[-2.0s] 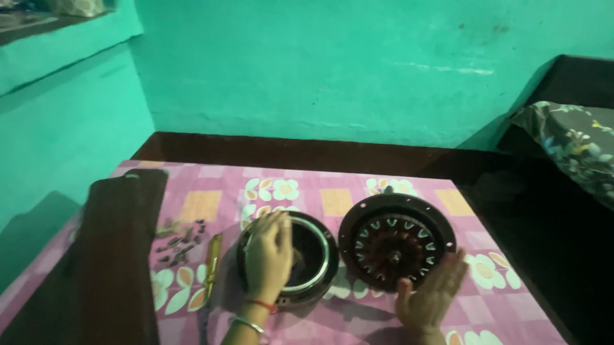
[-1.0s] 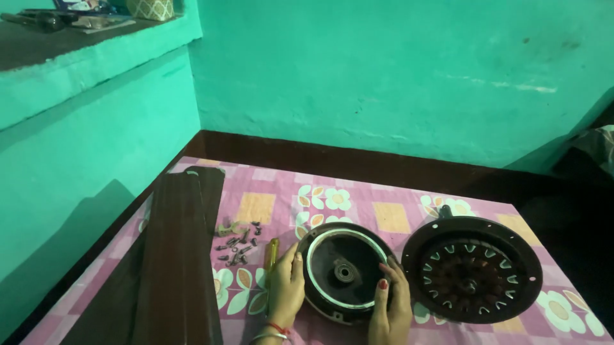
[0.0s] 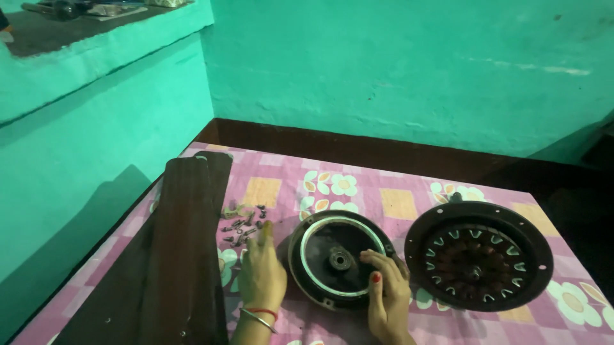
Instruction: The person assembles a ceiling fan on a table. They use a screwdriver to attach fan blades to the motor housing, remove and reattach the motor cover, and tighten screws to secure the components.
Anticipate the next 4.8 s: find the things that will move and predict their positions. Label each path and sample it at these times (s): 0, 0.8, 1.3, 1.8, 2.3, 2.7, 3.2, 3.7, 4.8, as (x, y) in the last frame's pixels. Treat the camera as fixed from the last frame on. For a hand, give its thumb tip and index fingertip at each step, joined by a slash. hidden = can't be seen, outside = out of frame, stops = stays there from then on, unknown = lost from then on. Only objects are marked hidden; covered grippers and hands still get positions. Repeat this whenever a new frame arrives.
yellow-handled screwdriver: (265, 240) (352, 199) (366, 220) (360, 221) (365, 221) (371, 220) (400, 218) (431, 211) (331, 182)
left hand: (272, 259)/(268, 223) (336, 197)/(304, 157) (358, 225)/(354, 183) (354, 227)/(351, 186) (358, 228)/(357, 191) (364, 224)/(360, 187) (393, 225)/(375, 189) (424, 215)/(424, 178) (316, 178)/(297, 139)
right hand: (374, 272)/(367, 257) (391, 266)/(370, 261) (389, 264)/(368, 263) (389, 264)/(368, 263) (390, 263)/(369, 262) (396, 264)/(374, 260) (416, 268)/(397, 272) (404, 269)/(390, 277) (368, 274)/(357, 275)

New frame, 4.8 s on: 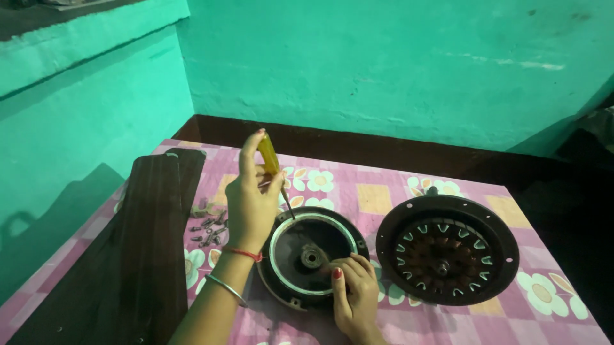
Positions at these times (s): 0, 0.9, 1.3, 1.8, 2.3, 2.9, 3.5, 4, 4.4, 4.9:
yellow-handled screwdriver: (276, 175) (290, 175) (287, 205) (292, 249) (291, 251) (302, 216) (307, 219) (319, 217) (329, 216) (279, 206)
left hand: (283, 173)/(260, 133) (299, 172)/(293, 129) (297, 205)/(275, 147) (301, 255)/(294, 199) (303, 259)/(291, 209) (314, 218)/(301, 180) (318, 221)/(306, 180) (326, 220)/(326, 182) (330, 220)/(330, 181) (295, 203)/(271, 164)
right hand: (338, 269)/(328, 270) (342, 267)/(331, 263) (347, 267)/(329, 264) (346, 264)/(330, 259) (349, 263)/(335, 258) (359, 262)/(346, 248) stops

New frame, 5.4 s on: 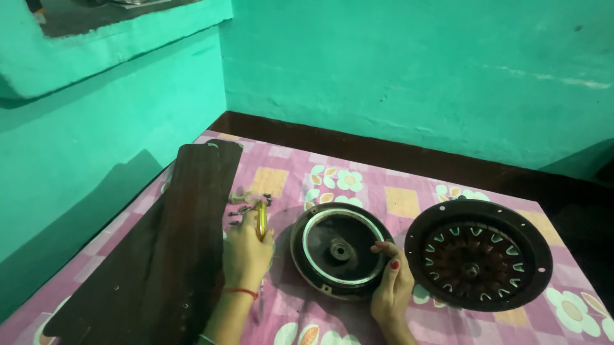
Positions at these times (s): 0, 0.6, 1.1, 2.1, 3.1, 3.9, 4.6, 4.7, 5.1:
yellow-handled screwdriver: (261, 232) (254, 260) stops
fan motor half with stator and downrod: (478, 255) (478, 255) (478, 255) (478, 255) (478, 255) (478, 255) (466, 255) (467, 256) (464, 252)
left hand: (272, 227)/(258, 208) (292, 230)/(296, 217) (292, 229)/(295, 214) (276, 223)/(290, 212) (292, 230)/(292, 217) (291, 227)/(293, 212) (339, 253)/(339, 230) (378, 281)/(377, 253) (482, 314)/(488, 235)
right hand: (397, 259)/(380, 245) (343, 283)/(340, 246) (303, 228)/(341, 203) (297, 234)/(310, 208) (382, 299)/(407, 264) (353, 280)/(369, 245) (553, 288)/(510, 256) (549, 280)/(507, 250) (570, 275)/(514, 245)

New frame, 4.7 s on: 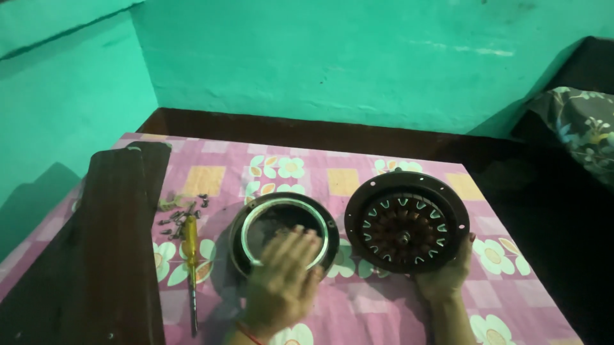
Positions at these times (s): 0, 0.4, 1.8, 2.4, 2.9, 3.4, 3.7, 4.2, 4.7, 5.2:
left hand: (319, 263)/(314, 236) (418, 275)/(415, 203) (404, 246)/(439, 212) (412, 248)/(441, 213) (445, 259)/(393, 193) (432, 268)/(405, 191) (434, 264)/(386, 193) (443, 263)/(391, 191) (439, 263)/(374, 193) (437, 275)/(391, 195)
right hand: (471, 234)/(438, 212) (487, 227)/(443, 207) (455, 234)/(436, 211) stops

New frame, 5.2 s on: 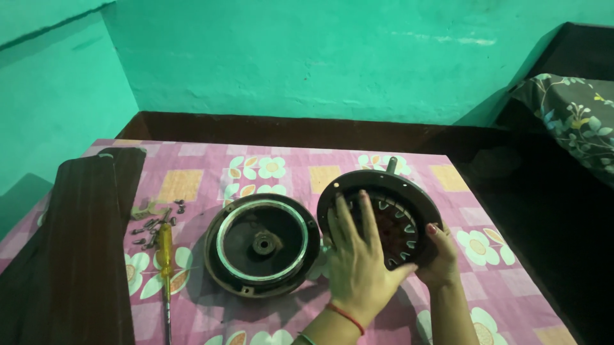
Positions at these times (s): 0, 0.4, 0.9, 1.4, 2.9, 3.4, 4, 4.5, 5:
left hand: (412, 273)/(361, 194) (405, 274)/(378, 194) (413, 278)/(374, 195) (376, 254)/(428, 249) (334, 267)/(327, 266) (375, 261)/(366, 242) (406, 238)/(401, 198) (408, 237)/(404, 195) (375, 264)/(360, 223)
right hand: (429, 226)/(411, 205) (431, 226)/(414, 204) (432, 226)/(412, 203) (432, 223)/(413, 206) (404, 220)/(394, 205) (405, 214)/(394, 196) (412, 217)/(397, 194) (414, 217)/(400, 193) (421, 214)/(397, 204)

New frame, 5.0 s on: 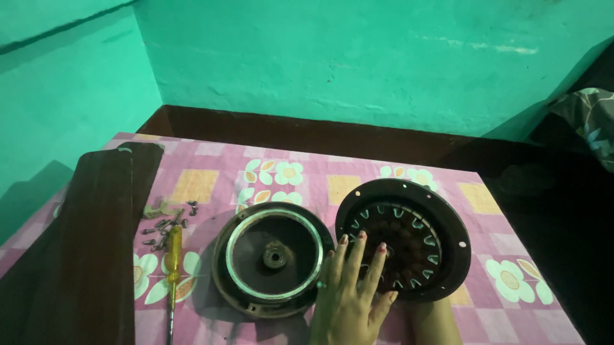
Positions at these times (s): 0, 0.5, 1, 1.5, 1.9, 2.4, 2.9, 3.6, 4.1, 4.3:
fan motor half with stator and downrod: (403, 240) (397, 239) (369, 246) (339, 244) (289, 253) (268, 258) stops
left hand: (395, 294)/(382, 247) (380, 296)/(353, 253) (241, 253)/(216, 223) (214, 257)/(212, 241) (218, 256)/(225, 238) (210, 256)/(217, 225) (205, 248)/(220, 227) (206, 249)/(221, 228) (215, 249)/(222, 228) (216, 250)/(222, 227)
right hand: (450, 241)/(422, 226) (462, 239)/(422, 237) (469, 210)/(420, 223) (449, 187)/(392, 210) (354, 185)/(328, 216) (308, 199)/(298, 227) (292, 203)/(287, 233) (285, 200)/(285, 228) (290, 205)/(286, 231) (288, 207)/(283, 232)

